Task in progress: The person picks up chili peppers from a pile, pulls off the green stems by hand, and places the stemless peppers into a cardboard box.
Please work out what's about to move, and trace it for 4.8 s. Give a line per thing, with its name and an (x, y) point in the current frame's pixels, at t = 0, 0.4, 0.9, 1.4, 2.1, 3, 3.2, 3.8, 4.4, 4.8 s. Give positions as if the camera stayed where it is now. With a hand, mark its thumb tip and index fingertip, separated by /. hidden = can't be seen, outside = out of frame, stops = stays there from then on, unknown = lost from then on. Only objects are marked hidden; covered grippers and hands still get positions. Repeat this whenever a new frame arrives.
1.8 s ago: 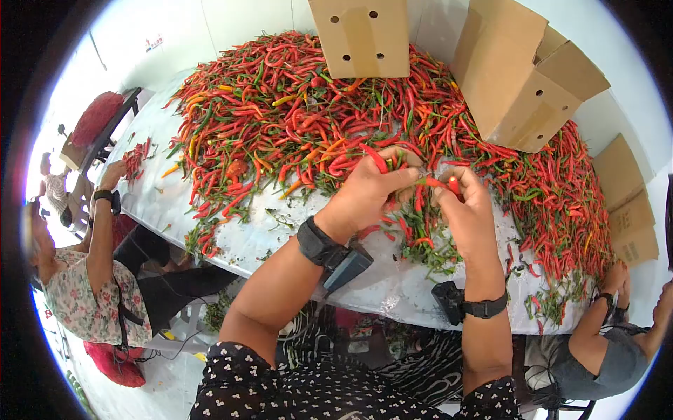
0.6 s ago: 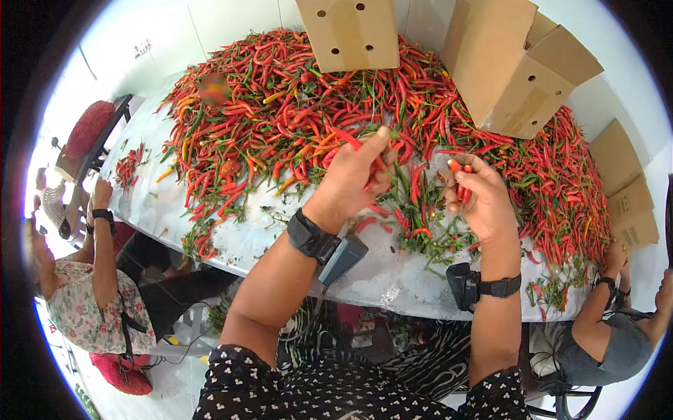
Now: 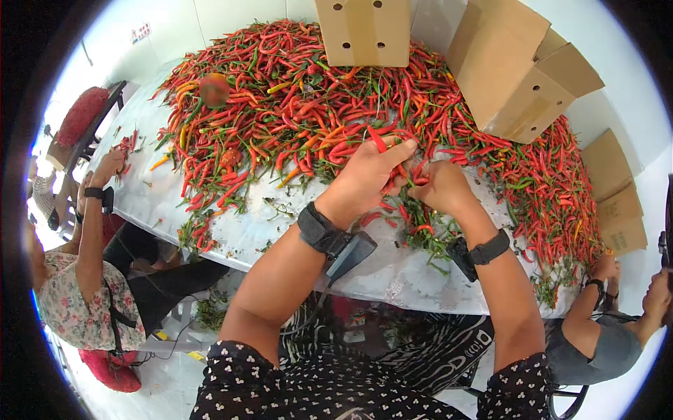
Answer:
small bunch of red chili peppers: (377, 141) (378, 141) (396, 157) (406, 171) (411, 179) (408, 177) (416, 185) hidden hidden hidden
handful of red chili peppers: (454, 174) (444, 171) (457, 180) (468, 172) (477, 187) (488, 177) (518, 173) (522, 176) (502, 183) (494, 186)
long red chili pepper: hidden (423, 157) (431, 163) (445, 175) (463, 175) (482, 166) (510, 170) hidden hidden hidden
left hand: (411, 140)/(411, 155) (411, 145)/(409, 157) (430, 166)/(430, 171) (438, 188)/(438, 187) (441, 198)/(439, 198) (434, 190)/(433, 190) (436, 206)/(440, 205) unknown
right hand: (417, 194)/(427, 185) (431, 180)/(433, 179) (437, 185)/(438, 182) (455, 168)/(452, 163) (480, 156)/(478, 159) (466, 167)/(473, 172) (530, 163)/(529, 170) (530, 162)/(530, 174) (518, 162)/(512, 172) (507, 162)/(504, 173)

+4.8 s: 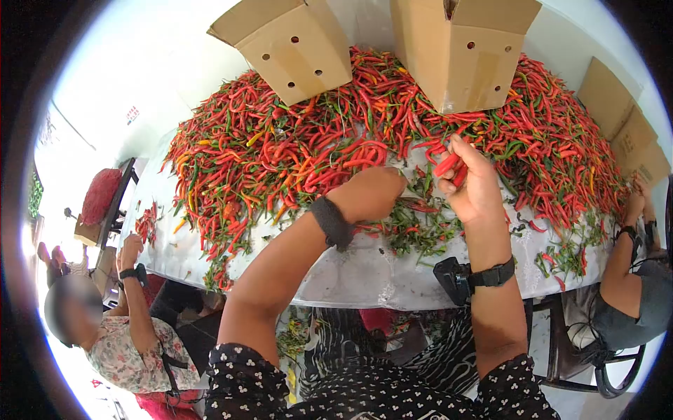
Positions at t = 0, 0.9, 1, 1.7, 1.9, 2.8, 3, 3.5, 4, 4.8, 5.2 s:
handful of red chili peppers: (451, 167) (416, 176) (421, 175) (423, 183) (434, 178) (444, 171) (449, 167) (436, 166) (433, 166) (428, 171) (447, 167)
left hand: (390, 201)/(394, 192) (386, 173)/(392, 165) (387, 174)/(392, 168) (392, 185)/(394, 191) (381, 168)/(387, 180) (396, 159)/(395, 158) (390, 182)/(386, 178) (398, 174)/(402, 173) (399, 156)/(400, 162) (398, 164)/(395, 162) (384, 208)/(377, 197)
right hand: (458, 137)/(458, 150) (399, 181)/(400, 186) (403, 183)/(405, 185) (411, 188)/(409, 195) (425, 171)/(419, 180) (436, 161)/(432, 168) (445, 155)/(436, 158) (421, 166)/(422, 164) (418, 171)/(424, 171) (415, 179)/(419, 183) (438, 162)/(436, 164)

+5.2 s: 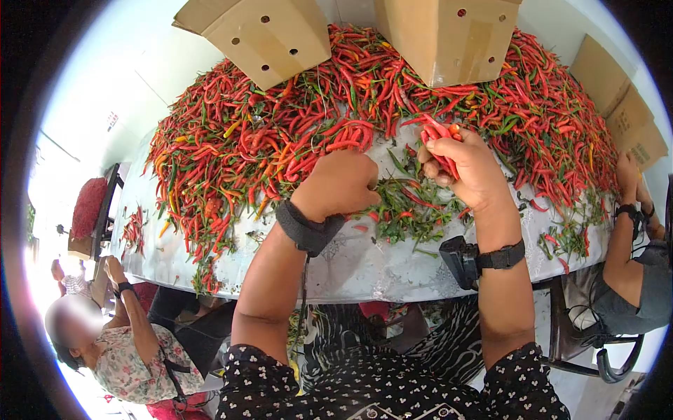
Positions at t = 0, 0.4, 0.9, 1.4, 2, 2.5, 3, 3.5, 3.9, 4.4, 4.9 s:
handful of red chili peppers: (442, 145) (439, 143) (438, 144) (421, 148) (429, 150) (436, 144) (439, 144) (430, 147) (430, 145) (418, 155) (412, 156)
bunch of green chili peppers: hidden (402, 160) (403, 159) (398, 158) (403, 165) (395, 163) (388, 161) (363, 143) hidden hidden hidden
short red chili pepper: hidden hidden hidden hidden hidden hidden hidden hidden hidden (377, 173) (387, 160)
left hand: (374, 193)/(365, 181) (390, 167)/(393, 169) (397, 168)/(408, 170) (395, 167)/(395, 172) (404, 177)/(400, 168) (393, 215)/(400, 201) (393, 178)/(391, 165) (371, 159)/(380, 151) (352, 192)/(358, 186) (376, 151)/(371, 160) (381, 134)/(371, 148)
right hand: (432, 140)/(429, 142) (415, 151)/(420, 147) (415, 150)/(423, 152) (405, 159)/(412, 155) (415, 164)/(424, 167) (420, 154)/(424, 152) (421, 159)/(422, 157) (410, 163)/(413, 160) (411, 157)/(411, 153) (402, 168)/(401, 163) (393, 169)/(400, 172)

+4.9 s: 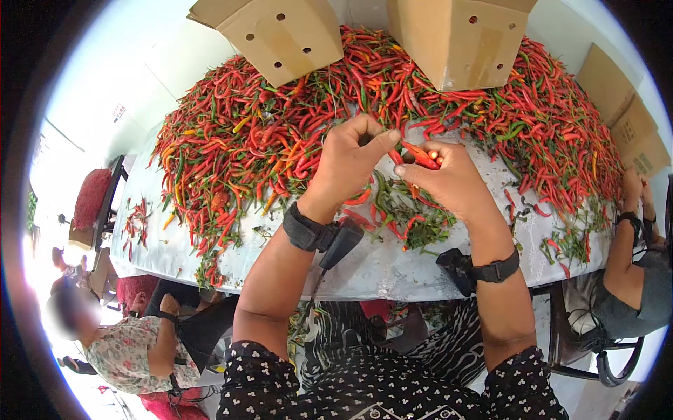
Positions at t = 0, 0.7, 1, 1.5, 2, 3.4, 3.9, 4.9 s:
handful of red chili peppers: (422, 156) (423, 158) (445, 148) (445, 155) (438, 156) (440, 155) (436, 155) (448, 143)
bunch of green chili peppers: hidden hidden hidden hidden (384, 131) (366, 132) (382, 146) (388, 158)
left hand: (393, 135)/(382, 147) (392, 132)/(389, 149) (383, 145)/(367, 154) (381, 195)/(371, 185) (390, 144)/(387, 143) (369, 115)/(377, 118) (389, 133)/(401, 135) (404, 149)/(403, 161)
right hand: (403, 169)/(409, 172) (406, 172)/(407, 170) (431, 147)/(425, 148) (437, 142)/(430, 141) (415, 155)/(421, 156) (417, 166)/(426, 168) (409, 169)/(416, 170) (425, 144)/(429, 147)

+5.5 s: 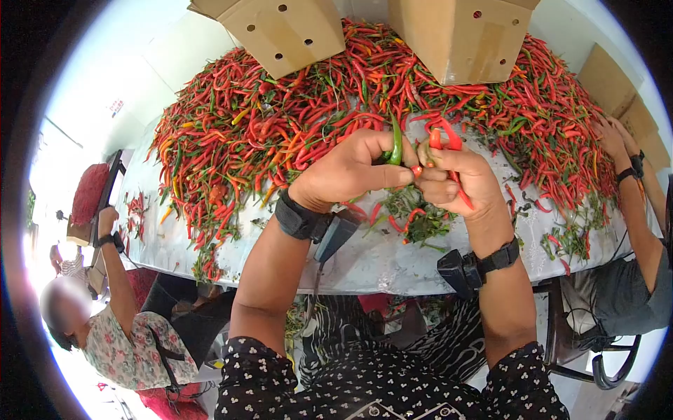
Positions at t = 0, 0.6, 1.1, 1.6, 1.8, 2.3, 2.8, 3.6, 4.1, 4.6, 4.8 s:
handful of red chili peppers: (448, 149) (445, 134) (608, 40) hidden hidden hidden hidden hidden hidden hidden hidden
bunch of green chili peppers: (395, 147) (392, 153) (392, 142) (383, 133) (387, 134) (393, 141) (392, 140) (389, 137) (393, 138) hidden hidden
left hand: (413, 175)/(415, 172) (408, 138)/(416, 145) (406, 141)/(409, 143) (396, 124)/(394, 128) (403, 126)/(397, 129) (412, 137)/(404, 135) (404, 131)/(401, 133) (391, 122)/(396, 130) (396, 129)/(403, 125) outside (288, 0)/outside
right hand: (430, 149)/(431, 146) (421, 132)/(424, 136) (582, 14)/(579, 33) (520, 47)/(515, 42) (434, 164)/(431, 163) (425, 154)/(421, 156) (423, 147)/(419, 153) (418, 149)/(413, 146) (428, 140)/(425, 139) (445, 129)/(444, 135) (431, 144)/(443, 158)

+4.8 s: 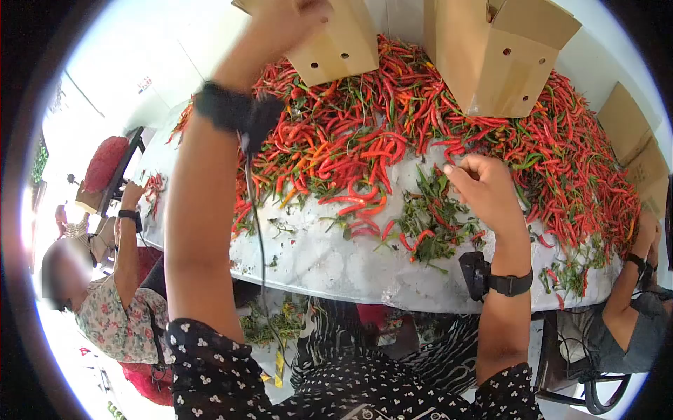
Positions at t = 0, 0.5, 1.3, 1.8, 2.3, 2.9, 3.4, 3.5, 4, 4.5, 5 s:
orange-red chili pepper: hidden hidden (448, 168) (488, 184) (466, 167) (472, 169) (471, 189) (471, 192) (470, 206) hidden hidden
thin orange chili pepper: hidden hidden hidden hidden (438, 171) (437, 171) (453, 168) (445, 166) (425, 156) (432, 160) (436, 159)
curved red chili pepper: hidden hidden hidden (468, 209) (468, 209) (468, 209) (468, 209) (468, 209) (461, 208) (455, 207) (446, 192)
left hand: (334, 17)/(325, 2) (375, 162)/(375, 153) (416, 173)/(415, 182) (422, 194)/(415, 185) (433, 184)/(436, 177) (429, 178)/(434, 167) (444, 192)/(460, 171) (445, 191)/(458, 173) (434, 172)/(436, 171) (446, 186)/(450, 169) (444, 171)/(440, 163)
right hand: (449, 172)/(458, 186) (435, 187)/(436, 190) (460, 150)/(451, 156) (486, 150)/(483, 152) (447, 166)/(445, 160) (450, 165)/(453, 166) (457, 168)/(456, 178) (454, 173)/(456, 184) (464, 222)/(463, 211) (466, 180)/(456, 178) (458, 167)/(453, 167)

